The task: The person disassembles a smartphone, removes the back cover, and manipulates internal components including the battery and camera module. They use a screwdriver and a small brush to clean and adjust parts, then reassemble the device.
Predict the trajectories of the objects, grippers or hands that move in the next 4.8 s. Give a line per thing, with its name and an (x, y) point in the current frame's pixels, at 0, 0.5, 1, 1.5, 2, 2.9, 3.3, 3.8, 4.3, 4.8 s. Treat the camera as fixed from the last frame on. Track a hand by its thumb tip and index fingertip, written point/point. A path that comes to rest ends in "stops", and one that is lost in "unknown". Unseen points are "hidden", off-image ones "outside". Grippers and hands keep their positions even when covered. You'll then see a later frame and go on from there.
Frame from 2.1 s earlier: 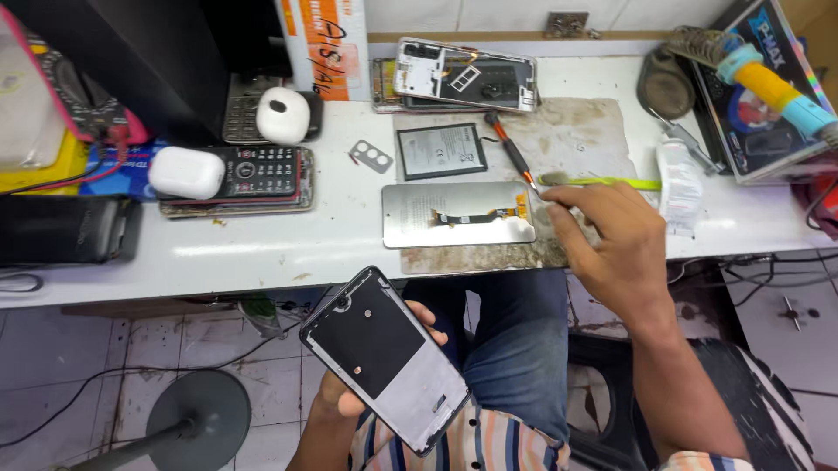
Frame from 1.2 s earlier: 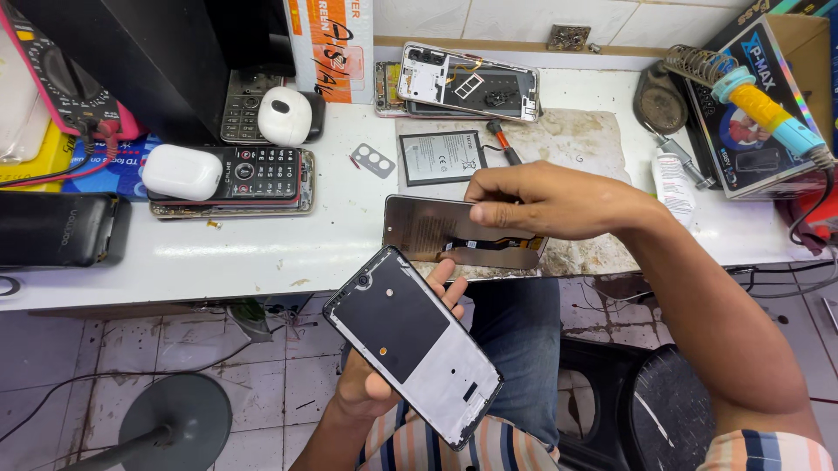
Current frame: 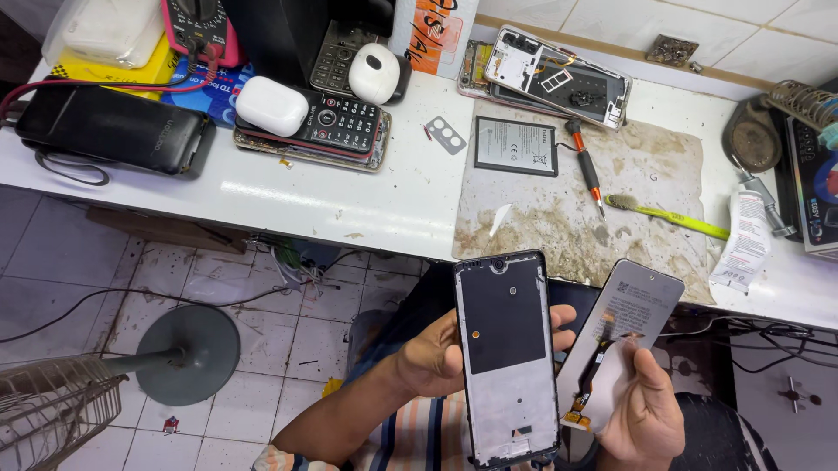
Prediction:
smartphone chassis with circuit board: (507, 358) (495, 351) (490, 329) (485, 317) (511, 330) (504, 321) (500, 317) (506, 317) stops
phone display panel with flex cable: (618, 347) (636, 369) (685, 388) (599, 374) (559, 334) (521, 316) (519, 318) (518, 319) (517, 319) (522, 327)
left hand: (451, 356)/(544, 296) (446, 359)/(530, 310) (469, 391)/(512, 288) (471, 376)/(503, 274) (505, 395)/(516, 295) (513, 395)/(521, 309) (511, 388)/(523, 306) (504, 377)/(530, 298) (504, 377)/(532, 294) (504, 381)/(533, 302)
right hand: (647, 357)/(613, 334) (682, 376)/(625, 327) (654, 446)/(695, 368) (584, 430)/(632, 332) (548, 398)/(596, 297) (517, 384)/(543, 307) (518, 388)/(543, 310) (509, 375)/(541, 309) stops

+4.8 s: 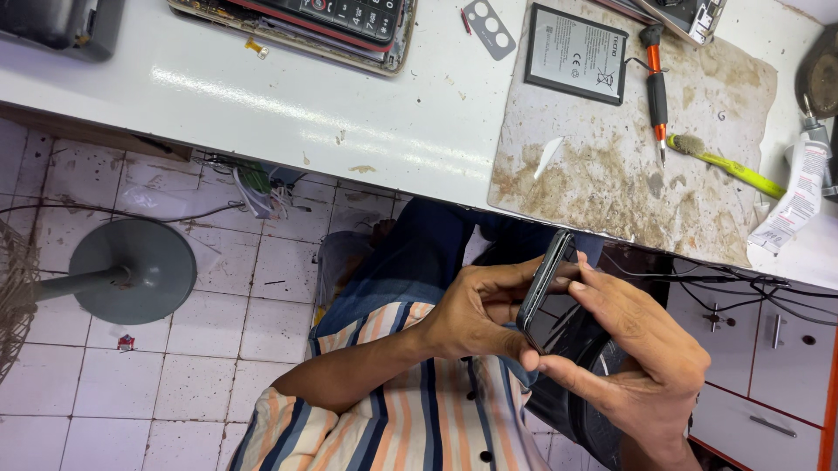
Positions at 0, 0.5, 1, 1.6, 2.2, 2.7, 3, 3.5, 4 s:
smartphone chassis with circuit board: (542, 288) (542, 287) (552, 305) (546, 330) (540, 331) (535, 335) (534, 337) (538, 327) (497, 252)
phone display panel with flex cable: (554, 296) (554, 295) (556, 308) (546, 333) (540, 333) (535, 338) (534, 340) (537, 329) (497, 252)
left hand: (530, 356)/(563, 264) (527, 353)/(561, 260) (520, 320)/(549, 308) (520, 327)/(537, 308) (519, 318)/(531, 317) (519, 319)/(528, 322) (519, 321)/(527, 316) (525, 322)/(520, 315) (473, 260)/(470, 231)
right hand: (534, 351)/(579, 283) (532, 351)/(574, 281) (565, 333)/(591, 267) (549, 352)/(587, 304) (545, 352)/(577, 310) (576, 326)/(581, 289) (572, 313)/(571, 296) (579, 303)/(573, 278) (546, 342)/(551, 314)

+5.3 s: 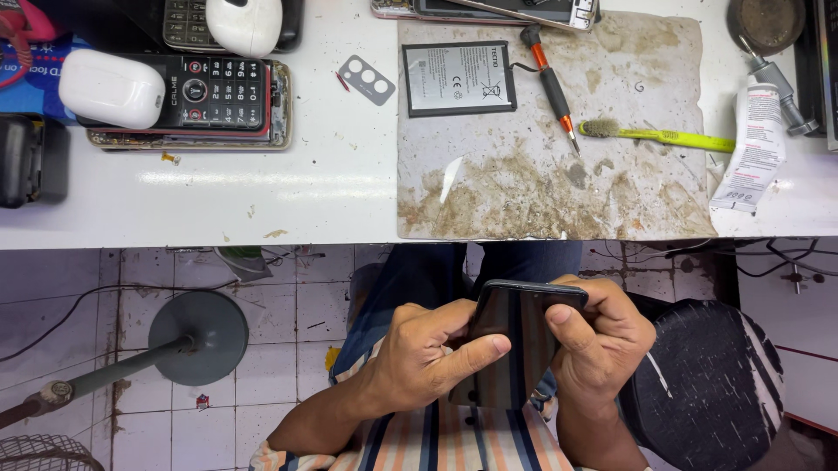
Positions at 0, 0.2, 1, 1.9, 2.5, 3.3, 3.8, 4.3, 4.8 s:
smartphone chassis with circuit board: (515, 340) (517, 341) (562, 397) (507, 164) (505, 168) (497, 168) (500, 166) (495, 166) (503, 172)
left hand: (501, 345)/(490, 340) (503, 348)/(492, 340) (508, 390)/(518, 310) (473, 251)/(452, 187) (472, 255)/(454, 191) (472, 258)/(458, 196) stops
right hand: (558, 305)/(560, 294) (560, 310)/(561, 301) (585, 405)/(612, 385) (517, 200)/(523, 173) (518, 200)/(495, 175) (514, 196)/(487, 171) (518, 189)/(487, 175) (514, 195)/(492, 172) (534, 210)/(504, 181)

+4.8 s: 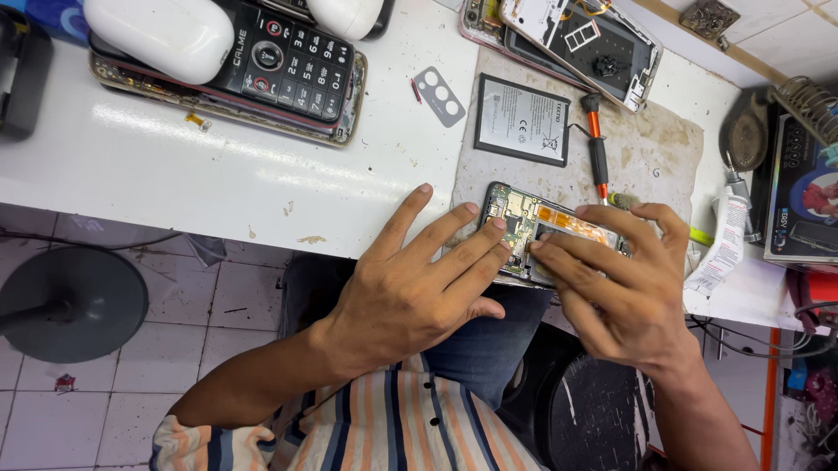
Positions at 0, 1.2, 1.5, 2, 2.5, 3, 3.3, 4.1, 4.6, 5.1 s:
left hand: (504, 319)/(502, 250) (494, 284)/(500, 253) (493, 279)/(502, 251) (488, 275)/(502, 246) (491, 275)/(502, 250) (490, 275)/(501, 251) stops
right hand: (562, 276)/(541, 244) (611, 310)/(600, 271) (584, 307)/(575, 267) (559, 302)/(550, 260) (562, 290)/(556, 252) (543, 261)/(548, 245) (542, 264)/(549, 243) (534, 270)/(548, 249) (535, 259)/(541, 256) (537, 258)/(541, 256)

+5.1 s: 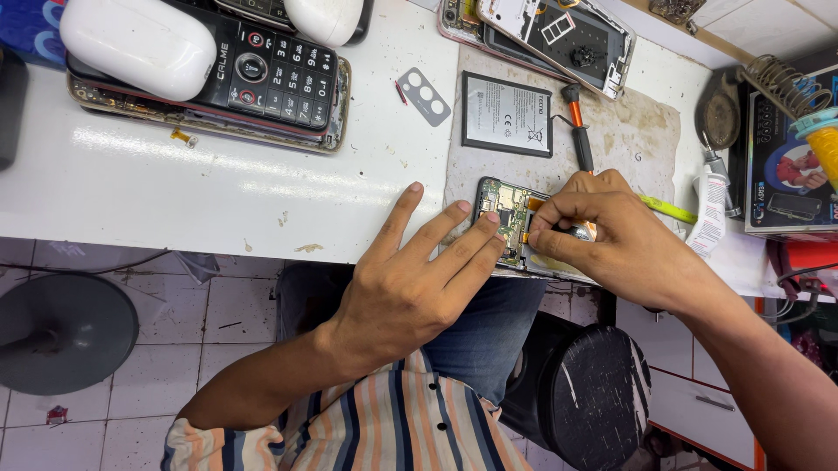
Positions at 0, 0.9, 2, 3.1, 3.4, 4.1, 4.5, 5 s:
left hand: (485, 263)/(495, 241) (484, 265)/(495, 240) (490, 267)/(498, 242) (493, 288)/(502, 243) (493, 280)/(502, 240) stops
right hand: (534, 244)/(538, 241) (539, 245)/(540, 229) (630, 266)/(585, 250) (578, 259)/(530, 240) (579, 253)/(525, 238) (610, 259)/(518, 240) (598, 257)/(523, 240) (573, 253)/(528, 237)

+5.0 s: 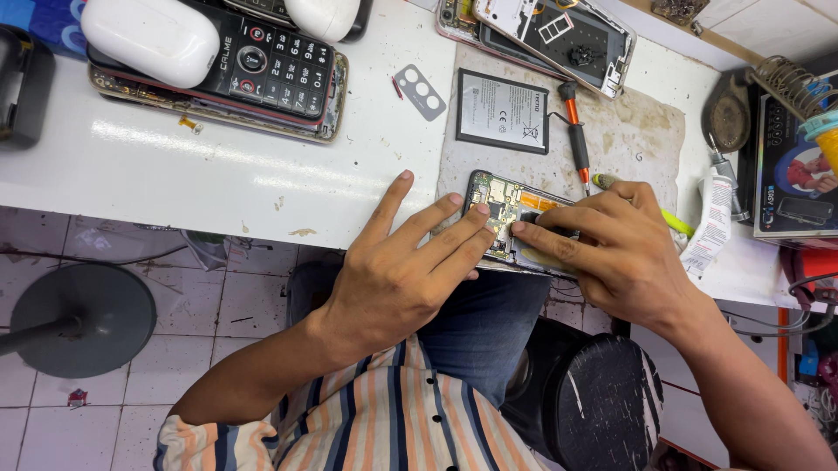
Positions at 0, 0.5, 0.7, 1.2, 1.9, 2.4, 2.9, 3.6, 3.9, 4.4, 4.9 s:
smartphone chassis with circuit board: (532, 225) (531, 224) (532, 224) (537, 232) (540, 231) (540, 231) (547, 237) (548, 233) (543, 233) stops
flat phone battery with gray label: (503, 111) (503, 111) (503, 111) (503, 111) (503, 111) (488, 112) (586, 115) (657, 227) (569, 230) (564, 236) (560, 235)
left hand: (480, 265)/(487, 230) (478, 255)/(486, 233) (478, 256)/(487, 234) (479, 275)/(488, 236) (476, 279)/(487, 236) (473, 275)/(486, 232) (490, 292)/(498, 221) (548, 327)/(530, 262) (501, 279)/(498, 238) (500, 262)/(493, 236) (500, 260)/(493, 235)
right hand: (565, 249)/(517, 230) (555, 250)/(521, 233) (579, 251)/(538, 231) (623, 254)/(558, 238) (574, 165)/(576, 124) (495, 158)/(505, 77) (572, 139)/(618, 58) (668, 224)/(687, 180) (572, 209)/(561, 183) (540, 248)/(547, 193) (537, 251)/(550, 197)

